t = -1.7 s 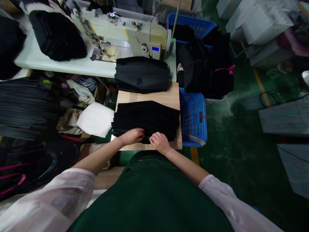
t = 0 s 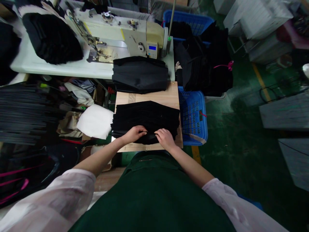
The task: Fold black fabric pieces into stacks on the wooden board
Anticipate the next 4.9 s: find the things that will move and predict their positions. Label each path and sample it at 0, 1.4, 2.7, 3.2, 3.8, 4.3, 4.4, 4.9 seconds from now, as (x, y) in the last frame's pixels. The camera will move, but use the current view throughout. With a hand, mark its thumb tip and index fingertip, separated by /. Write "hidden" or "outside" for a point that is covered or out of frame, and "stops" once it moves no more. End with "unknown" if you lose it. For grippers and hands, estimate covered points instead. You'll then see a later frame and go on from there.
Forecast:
left hand: (147, 133)/(148, 135) (146, 126)/(141, 132) (142, 139)/(143, 140) (142, 125)/(143, 125) (145, 137)/(144, 137) (139, 134)/(143, 135) (138, 135)/(143, 137) (143, 139)/(144, 141)
right hand: (156, 135)/(154, 134) (151, 141)/(150, 142) (151, 138)/(150, 139) (147, 144)/(147, 143) (151, 138)/(149, 139) (149, 142)/(148, 142) (149, 142)/(148, 142) (150, 138)/(149, 141)

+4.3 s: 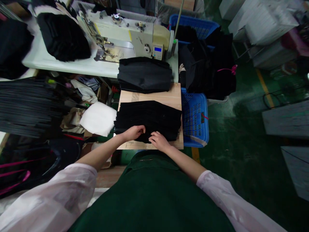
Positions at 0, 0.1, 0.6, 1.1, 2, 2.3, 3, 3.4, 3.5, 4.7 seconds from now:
left hand: (141, 132)/(145, 134) (140, 133)/(145, 136) (145, 137)/(145, 139) (145, 135)/(146, 136) (145, 123)/(141, 125) (144, 129)/(146, 130) (144, 127)/(146, 128) stops

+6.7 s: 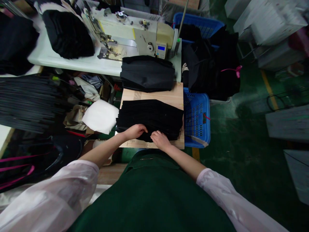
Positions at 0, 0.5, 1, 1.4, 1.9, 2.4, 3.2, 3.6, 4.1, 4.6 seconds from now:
bundle of folded black fabric pieces: (150, 117) (149, 118) (149, 118) (147, 118) (145, 121) (143, 120) (152, 109) (158, 94) (137, 67) (144, 69)
left hand: (143, 131)/(147, 133) (146, 132)/(148, 133) (146, 136)/(149, 134) (147, 138)/(148, 137) (144, 130)/(147, 126) (143, 131)/(146, 128) (149, 113)/(156, 111) (156, 95)/(165, 98) (151, 72)/(157, 72) (140, 84)/(145, 83)
right hand: (151, 138)/(151, 139) (152, 135)/(151, 133) (150, 131)/(150, 131) (151, 126)/(152, 126) (148, 113)/(151, 106) (144, 135)/(143, 133) (153, 101)/(151, 106) (164, 80)/(160, 89) (140, 58)/(140, 54) (145, 82)/(146, 75)

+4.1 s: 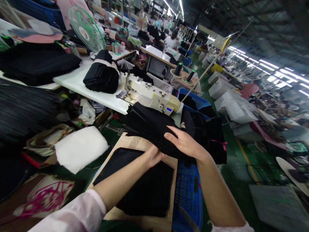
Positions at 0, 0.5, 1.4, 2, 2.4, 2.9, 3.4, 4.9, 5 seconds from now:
bundle of folded black fabric pieces: (155, 130) (154, 121) (159, 120) stops
stack of black fabric pieces: (140, 184) (140, 184) (142, 175) stops
left hand: (166, 137)/(171, 139) (146, 131)/(151, 132) (133, 206)/(134, 205) (136, 199)/(134, 202) (137, 194)/(134, 197) (131, 197)/(135, 198) (140, 179)/(144, 180) (129, 193)/(131, 195) (131, 194)/(132, 197)
right hand: (166, 136)/(163, 126) (152, 132)/(155, 125) (142, 209)/(142, 205) (141, 206)/(141, 206) (139, 208)/(138, 201) (144, 201)/(144, 203) (139, 208)/(140, 204) (136, 210)/(136, 211) (137, 208)/(137, 209)

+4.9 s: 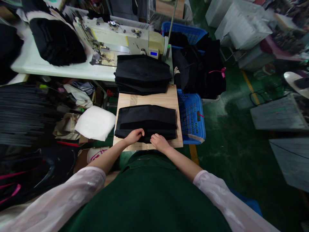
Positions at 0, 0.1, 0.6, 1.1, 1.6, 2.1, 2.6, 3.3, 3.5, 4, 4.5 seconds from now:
left hand: (141, 135)/(144, 136) (143, 135)/(145, 136) (145, 138)/(145, 139) (145, 132)/(148, 132) (145, 119)/(146, 116) (144, 141)/(145, 139) (142, 132)/(144, 131) (143, 136)/(146, 137) (144, 137)/(145, 138) (145, 135)/(146, 135) (144, 128)/(151, 125)
right hand: (151, 142)/(152, 143) (151, 141)/(152, 142) (154, 138)/(153, 137) (151, 145)/(149, 140) (150, 142)/(150, 141) (152, 139)/(152, 141) (151, 142)/(151, 140) (153, 138)/(152, 140) (154, 137)/(152, 140) (153, 135)/(153, 135) (155, 140)/(152, 138)

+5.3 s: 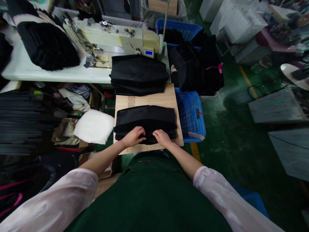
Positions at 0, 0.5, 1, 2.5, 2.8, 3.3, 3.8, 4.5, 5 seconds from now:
left hand: (145, 137)/(145, 135) (144, 134)/(145, 135) (141, 134)/(145, 136) (150, 136)/(148, 137) (147, 136)/(148, 136) (143, 127)/(147, 127) (143, 121)/(141, 122) (144, 135)/(145, 136) (145, 132)/(145, 134)

